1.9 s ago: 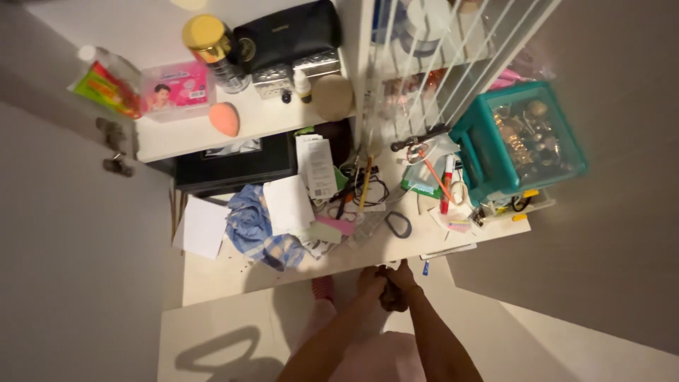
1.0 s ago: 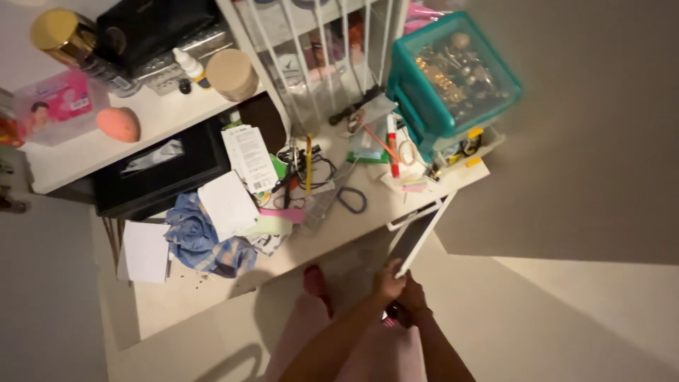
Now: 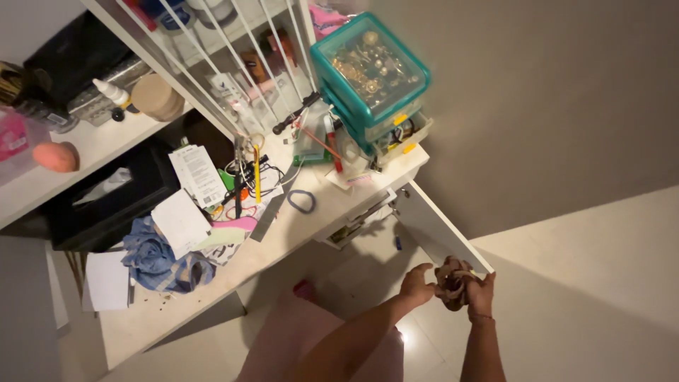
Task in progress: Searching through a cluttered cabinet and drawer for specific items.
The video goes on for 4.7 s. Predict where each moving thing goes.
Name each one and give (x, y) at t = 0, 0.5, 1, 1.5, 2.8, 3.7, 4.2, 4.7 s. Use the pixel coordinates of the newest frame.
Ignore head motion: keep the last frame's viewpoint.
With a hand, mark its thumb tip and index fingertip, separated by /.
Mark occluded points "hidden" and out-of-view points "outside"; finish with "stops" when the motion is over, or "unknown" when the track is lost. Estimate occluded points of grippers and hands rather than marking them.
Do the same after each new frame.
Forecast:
brown patterned scrunchie: (453, 282) (390, 268) hidden hidden hidden hidden hidden hidden
small white cabinet door: (443, 230) (442, 239) (442, 239) (442, 239) (401, 251) (373, 224) hidden hidden
blue-grey hair tie: (301, 201) (301, 201) (301, 201) (301, 201) (306, 214) hidden hidden (257, 186)
white hair tie: (349, 158) (349, 158) (349, 158) (349, 158) (349, 158) (349, 158) (341, 149) (339, 138)
left hand: (434, 288)/(430, 266) (364, 267)/(362, 259) (341, 260)/(337, 255) (348, 267)/(341, 254) (292, 209)/(289, 206) (254, 183)/(256, 196) (254, 183)/(255, 199) (244, 165)/(248, 174)
right hand: (468, 279)/(478, 265) (400, 270)/(401, 266) (343, 234)/(340, 238) (359, 244)/(359, 236) (404, 290)/(409, 282) (343, 247)/(373, 229) (338, 169)/(336, 159) (324, 145)/(334, 139)

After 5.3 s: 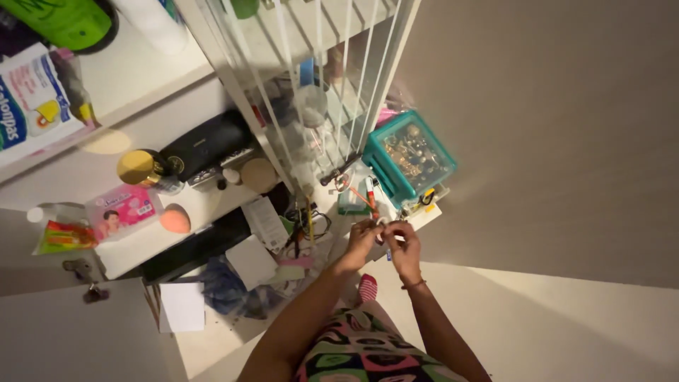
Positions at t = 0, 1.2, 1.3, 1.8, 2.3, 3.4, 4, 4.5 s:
blue-grey hair tie: (380, 232) (446, 228) (446, 224) hidden hidden hidden hidden hidden
white hair tie: (383, 230) (446, 235) (447, 221) (430, 207) stops
clear plastic drawer of hair ties: (423, 202) (438, 209) (436, 209) stops
left hand: (386, 225)/(383, 232) (403, 254)/(403, 244) (399, 255)/(400, 245) (340, 247)/(335, 239) (295, 255)/(295, 241) (300, 230)/(296, 234) (316, 240)/(319, 231) (377, 250)/(381, 241)
right hand: (385, 233)/(386, 230) (448, 231)/(450, 219) (448, 220)/(451, 210) (381, 221)/(375, 212) (304, 195)/(306, 201) (363, 199)/(365, 202) (424, 218)/(428, 210) (430, 252)/(429, 245)

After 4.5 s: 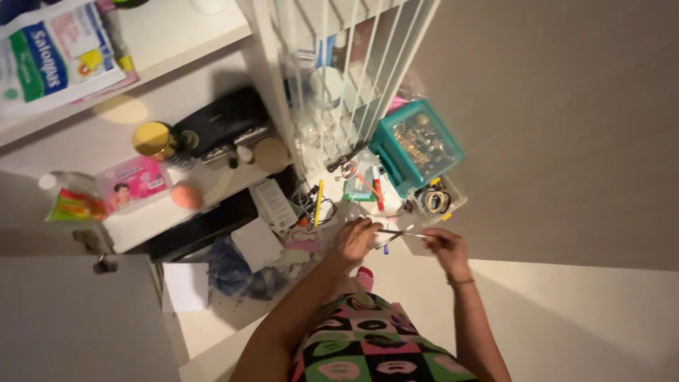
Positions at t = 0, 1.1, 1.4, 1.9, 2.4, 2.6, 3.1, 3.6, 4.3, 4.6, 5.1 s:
clear plastic drawer of hair ties: (437, 199) (437, 199) (437, 199) (437, 199) (437, 199) (437, 199) (424, 185) (436, 197) stops
thin black makeup brush: (403, 233) (452, 200) (448, 196) (442, 193) (441, 187) (448, 186) (452, 186) (459, 198) hidden hidden hidden
left hand: (375, 234)/(379, 225) (316, 211)/(317, 199) (317, 212)/(316, 199) (320, 210)/(318, 195) (369, 216)/(370, 194) (401, 214)/(405, 199) (416, 219)/(416, 199) (419, 212)/(421, 189) (422, 222)/(428, 202) stops
right hand: (426, 239)/(425, 232) (464, 205)/(462, 203) (454, 199)/(454, 195) (444, 198)/(441, 191) (443, 194)/(441, 187) (452, 197)/(451, 191) (440, 201)/(439, 204) (441, 210)/(446, 219) (448, 197)/(449, 188) (441, 193)/(442, 187) (457, 202)/(451, 195)

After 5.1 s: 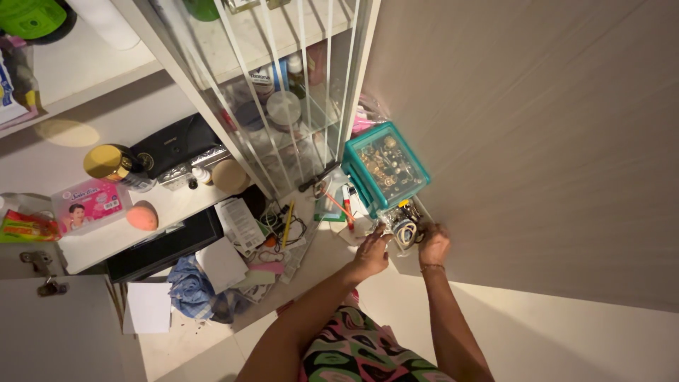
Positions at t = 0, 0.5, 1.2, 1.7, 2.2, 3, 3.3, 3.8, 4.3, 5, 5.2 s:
clear plastic drawer of hair ties: (406, 226) (411, 228) (400, 203) hidden hidden hidden hidden hidden hidden hidden hidden
clear plastic drawer of cosmetics: hidden hidden hidden hidden hidden (399, 210) (405, 211) (404, 212) (407, 218) stops
yellow pencil: (287, 226) (287, 226) (269, 225) (281, 224) (312, 233) (414, 204) (420, 217) (415, 214) (427, 215) (428, 211) (437, 222)
left hand: (385, 254)/(394, 237) (373, 257)/(381, 244) (281, 260)/(278, 250) (277, 244)/(275, 249) (306, 248)/(305, 244) (330, 252)/(337, 248) (344, 255)/(350, 250) (368, 258)/(374, 249) (374, 255)/(382, 248) (367, 263)/(375, 257) (360, 267)/(369, 257)
right hand: (427, 232)/(421, 226) (433, 240)/(426, 239) (405, 224)/(398, 220) (324, 240)/(321, 235) (321, 227)/(321, 224) (403, 207)/(408, 208) (410, 218)/(414, 215) (405, 214)/(403, 217) (416, 212)/(420, 213) (414, 212)/(422, 210) (419, 225)/(430, 224)

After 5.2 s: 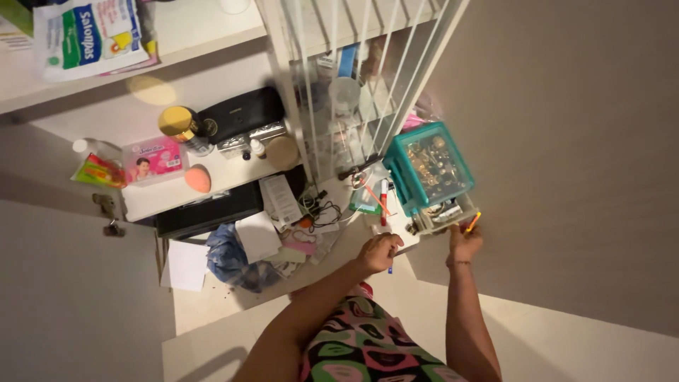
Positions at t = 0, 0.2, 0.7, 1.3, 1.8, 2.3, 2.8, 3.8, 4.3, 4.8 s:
yellow pencil: (472, 223) (462, 212) (454, 210) (445, 208) (441, 207) (437, 205) (441, 221) hidden hidden hidden
left hand: (390, 254)/(400, 246) (390, 257)/(400, 251) (383, 251)/(390, 245) (373, 210)/(377, 203) (368, 214)/(372, 210) (361, 208)/(367, 208) (406, 231)/(412, 214) (369, 225)/(371, 204) (355, 201)/(357, 198) (360, 213)/(359, 211)
right hand: (451, 224)/(462, 225) (457, 228)/(466, 213) (441, 212)/(448, 203) (450, 218)/(452, 211) (430, 204)/(433, 201) (433, 225)/(428, 215) (412, 232)/(405, 223) (447, 216)/(441, 209) (420, 225)/(416, 216) (391, 217)/(390, 210)

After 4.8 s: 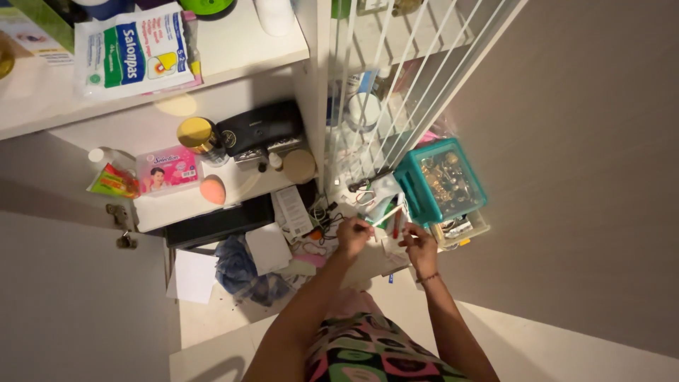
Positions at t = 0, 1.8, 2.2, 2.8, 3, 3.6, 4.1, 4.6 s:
small white printed plastic bag: (385, 188) (385, 188) (385, 188) (385, 188) (379, 195) (376, 222) (396, 225) (409, 236)
left hand: (372, 227)/(371, 225) (356, 225)/(359, 214) (359, 232)/(370, 215) (354, 225)/(356, 222) (351, 221)/(353, 214) (363, 227)/(365, 220) (389, 233)/(387, 226) (395, 235)/(391, 233)
right hand: (406, 233)/(405, 226) (438, 251)/(434, 240) (416, 255)/(411, 246) (402, 254)/(397, 247) (398, 256)/(393, 248) (381, 232)/(382, 230) (397, 234)/(399, 230) (414, 242)/(412, 237)

